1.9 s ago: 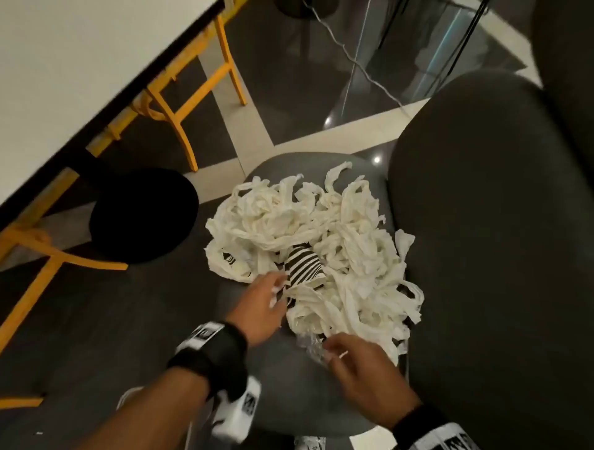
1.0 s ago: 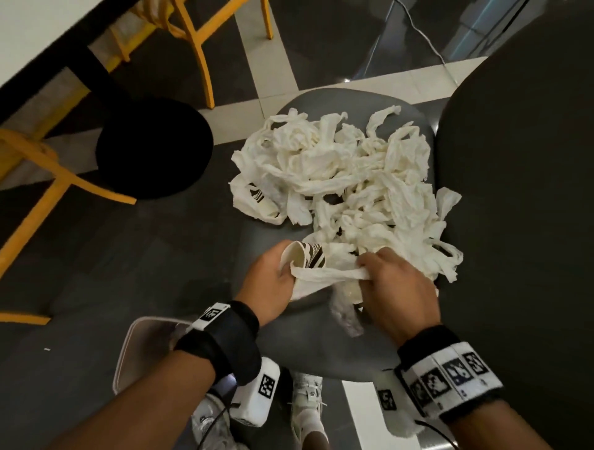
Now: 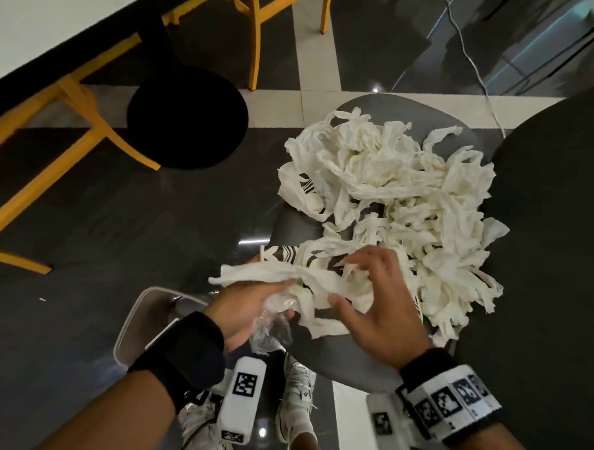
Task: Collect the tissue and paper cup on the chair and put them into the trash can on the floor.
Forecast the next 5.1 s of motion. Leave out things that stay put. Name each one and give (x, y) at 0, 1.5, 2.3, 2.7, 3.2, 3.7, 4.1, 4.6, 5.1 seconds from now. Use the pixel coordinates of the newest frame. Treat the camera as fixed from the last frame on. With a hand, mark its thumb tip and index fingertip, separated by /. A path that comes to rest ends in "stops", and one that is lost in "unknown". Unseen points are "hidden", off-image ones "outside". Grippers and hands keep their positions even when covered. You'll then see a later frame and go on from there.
beige trash can: (153, 323) (153, 323) (153, 323) (149, 329) (119, 294) (122, 279) (156, 297) (182, 313) (180, 312)
striped paper cup with tissue and clear wrapper: (292, 274) (98, 344) (149, 330) (149, 330) (149, 330) (149, 330) (149, 330) (149, 330) hidden
small tissue scrap: hidden hidden (201, 279) (204, 272) (204, 272) (209, 261) (135, 306) hidden hidden
left hand: (294, 286)/(297, 276) (93, 364)/(88, 360) (129, 345)/(117, 335) (115, 344)/(118, 347) (90, 321)/(90, 324) (95, 304)/(86, 289) (127, 328)/(122, 310) (144, 324)/(130, 311) (276, 257)/(273, 227)
right hand: (330, 298)/(344, 260) (89, 370)/(88, 357) (182, 317)/(168, 290) (158, 327)/(150, 322) (210, 261)/(211, 261) (216, 263)/(216, 263) (134, 310)/(141, 315) (163, 317)/(167, 298) (295, 253)/(289, 246)

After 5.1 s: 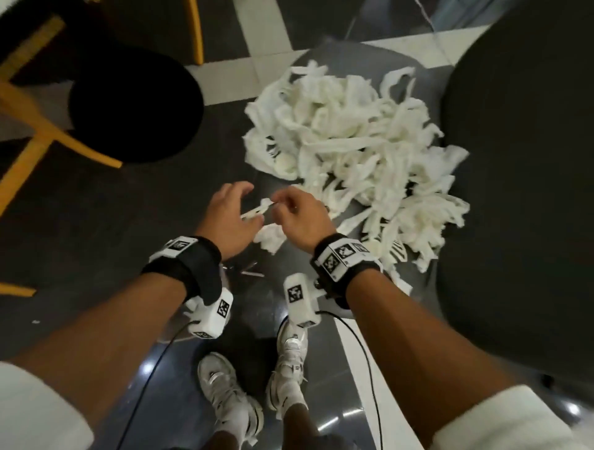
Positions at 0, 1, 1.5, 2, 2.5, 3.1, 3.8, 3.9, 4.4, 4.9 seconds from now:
beige trash can: (180, 297) (176, 294) (176, 294) (176, 294) (176, 294) (153, 281) (141, 268) (140, 270) (185, 286) (213, 289)
striped paper cup with tissue and straw: (390, 249) (354, 236) (259, 237) (160, 285) (177, 287) (146, 261) (146, 261) (146, 261) (146, 261) hidden
small tissue scrap: hidden hidden hidden (234, 249) (234, 249) (226, 248) (216, 248) (201, 233) (176, 294) hidden
left hand: (261, 218)/(252, 191) (299, 213)/(274, 196) (245, 225)/(247, 235) (145, 290)/(156, 295) (159, 307)/(160, 287) (121, 290)/(119, 289) (110, 278)/(111, 279) (112, 285)/(108, 282) (153, 297)/(149, 292) (179, 195)/(184, 185)
right hand: (278, 209)/(270, 205) (346, 247)/(354, 237) (271, 248)/(276, 249) (162, 278)/(171, 267) (195, 276)/(196, 271) (215, 237)/(213, 239) (221, 244)/(227, 248) (208, 233)/(212, 234) (177, 303)/(177, 292) (212, 213)/(205, 216)

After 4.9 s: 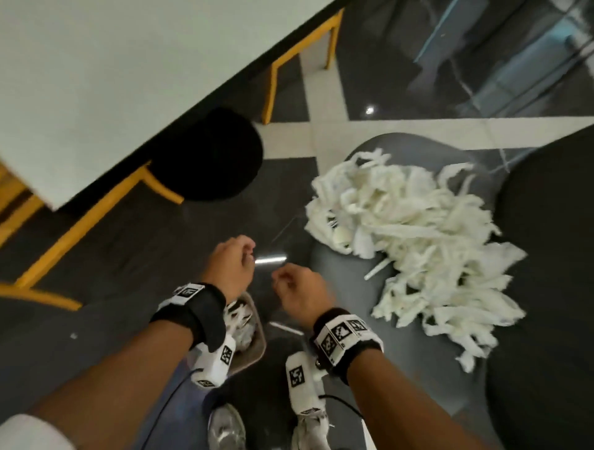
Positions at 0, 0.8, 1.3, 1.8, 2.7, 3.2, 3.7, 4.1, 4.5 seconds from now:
beige trash can: (243, 336) (243, 336) (243, 336) (243, 336) (243, 336) (184, 300) (197, 252) (204, 245) (200, 250)
wad of white tissue: (385, 204) (397, 217) (356, 244) (197, 323) (198, 350) (181, 273) stops
tissue bundle with clear plastic and striped cup: (336, 212) (336, 212) (348, 193) (342, 218) stops
pair of tissue scraps: hidden hidden hidden (266, 250) (266, 250) (266, 250) (277, 242) (290, 232) (271, 237)
left hand: (248, 258)/(253, 248) (383, 210)/(399, 205) (349, 229)/(372, 227) (187, 301)/(203, 293) (188, 349)/(177, 337) (159, 318)/(154, 320) (168, 252)/(165, 258) (175, 243)/(174, 249) (178, 256)/(173, 246)
right hand: (278, 283)/(270, 284) (415, 233)/(433, 202) (361, 241)/(358, 225) (199, 371)/(202, 344) (204, 349)/(217, 320) (227, 271)/(226, 268) (253, 256)/(255, 250) (274, 246)/(285, 243) (265, 241)/(275, 240)

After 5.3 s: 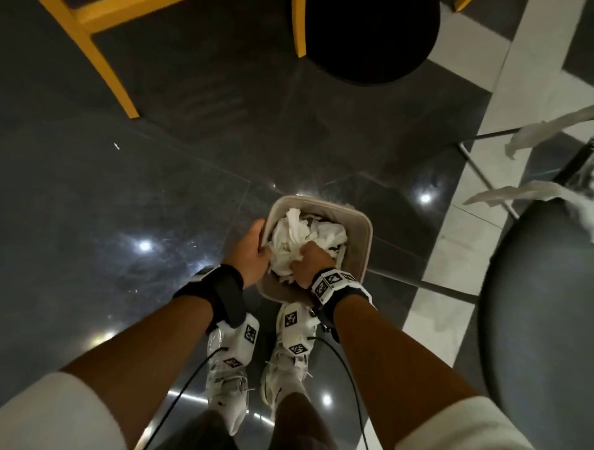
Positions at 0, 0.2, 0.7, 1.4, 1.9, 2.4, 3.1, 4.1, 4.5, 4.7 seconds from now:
beige trash can: (316, 249) (332, 254) stops
tissue bundle with clear plastic and striped cup: outside outside outside outside outside outside outside (333, 240) (330, 240) (331, 236)
left hand: (271, 245)/(273, 224) (280, 229)/(267, 198) (565, 193)/(572, 130) outside outside outside (581, 221)/outside (336, 269)/(331, 234) (311, 260)/(300, 224) (310, 235)/(302, 220)
right hand: (293, 261)/(302, 251) (307, 238)/(313, 228) outside outside outside outside outside (348, 250)/(352, 233) (371, 244)/(373, 219) (379, 235)/(379, 225)

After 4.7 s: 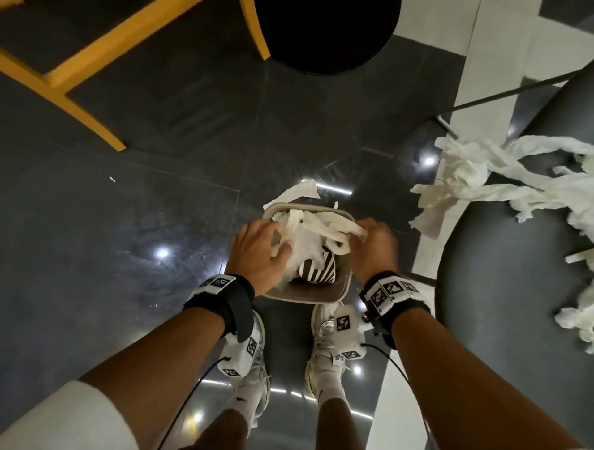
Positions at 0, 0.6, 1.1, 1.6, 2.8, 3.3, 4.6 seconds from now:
beige trash can: (306, 254) (285, 248) (231, 198) (228, 181) (300, 256) (340, 275) (340, 275)
tissue bundle with clear plastic and striped cup: (308, 243) (281, 242) (214, 204) (214, 204) (214, 204) (214, 204) hidden
twisted white tissue strips: (483, 181) (483, 181) (483, 181) (483, 181) (483, 181) (483, 181) (512, 197)
small tissue scrap: hidden (320, 241) (320, 241) (314, 208) (293, 238) hidden hidden
left hand: (290, 245)/(283, 230) (238, 260)/(233, 264) (194, 227)/(191, 232) (179, 200)/(180, 205) (253, 258)/(249, 265) (366, 197)/(369, 141) outside
right hand: (354, 233)/(354, 223) (268, 277)/(275, 252) (326, 207)/(325, 209) (315, 214)/(325, 212) (276, 263)/(280, 246) (376, 236)/(362, 246) outside

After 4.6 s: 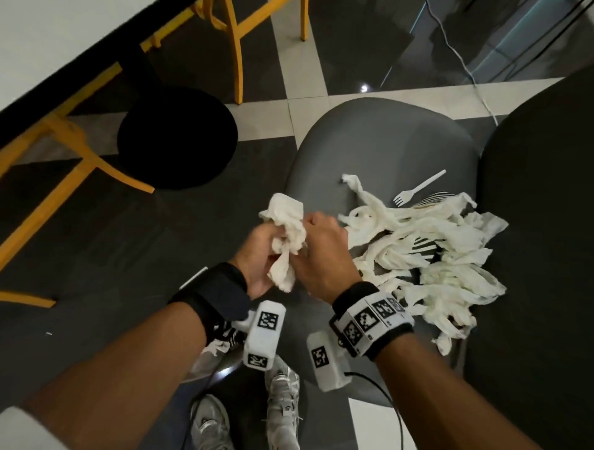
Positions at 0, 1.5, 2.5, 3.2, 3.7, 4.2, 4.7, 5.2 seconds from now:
twisted white tissue strips: (285, 237) (216, 323) (192, 305) (192, 305) (192, 305) (192, 305) hidden hidden
bunch of white tissue strips: (413, 255) (413, 255) (370, 250) (361, 259) (339, 268) (311, 252) (280, 280) (261, 278)
left hand: (298, 229)/(307, 239) (181, 350)/(177, 313) (392, 299)/(387, 254) (351, 275)/(356, 270) (358, 310)/(352, 251) (315, 264)/(319, 257) (271, 291)/(274, 294) (240, 291)/(242, 285)
right hand: (287, 246)/(285, 239) (220, 341)/(224, 320) (406, 304)/(415, 253) (438, 310)/(433, 286) (350, 282)/(356, 274) (325, 277)/(334, 250) (329, 263)/(319, 237) (304, 332)/(307, 280)

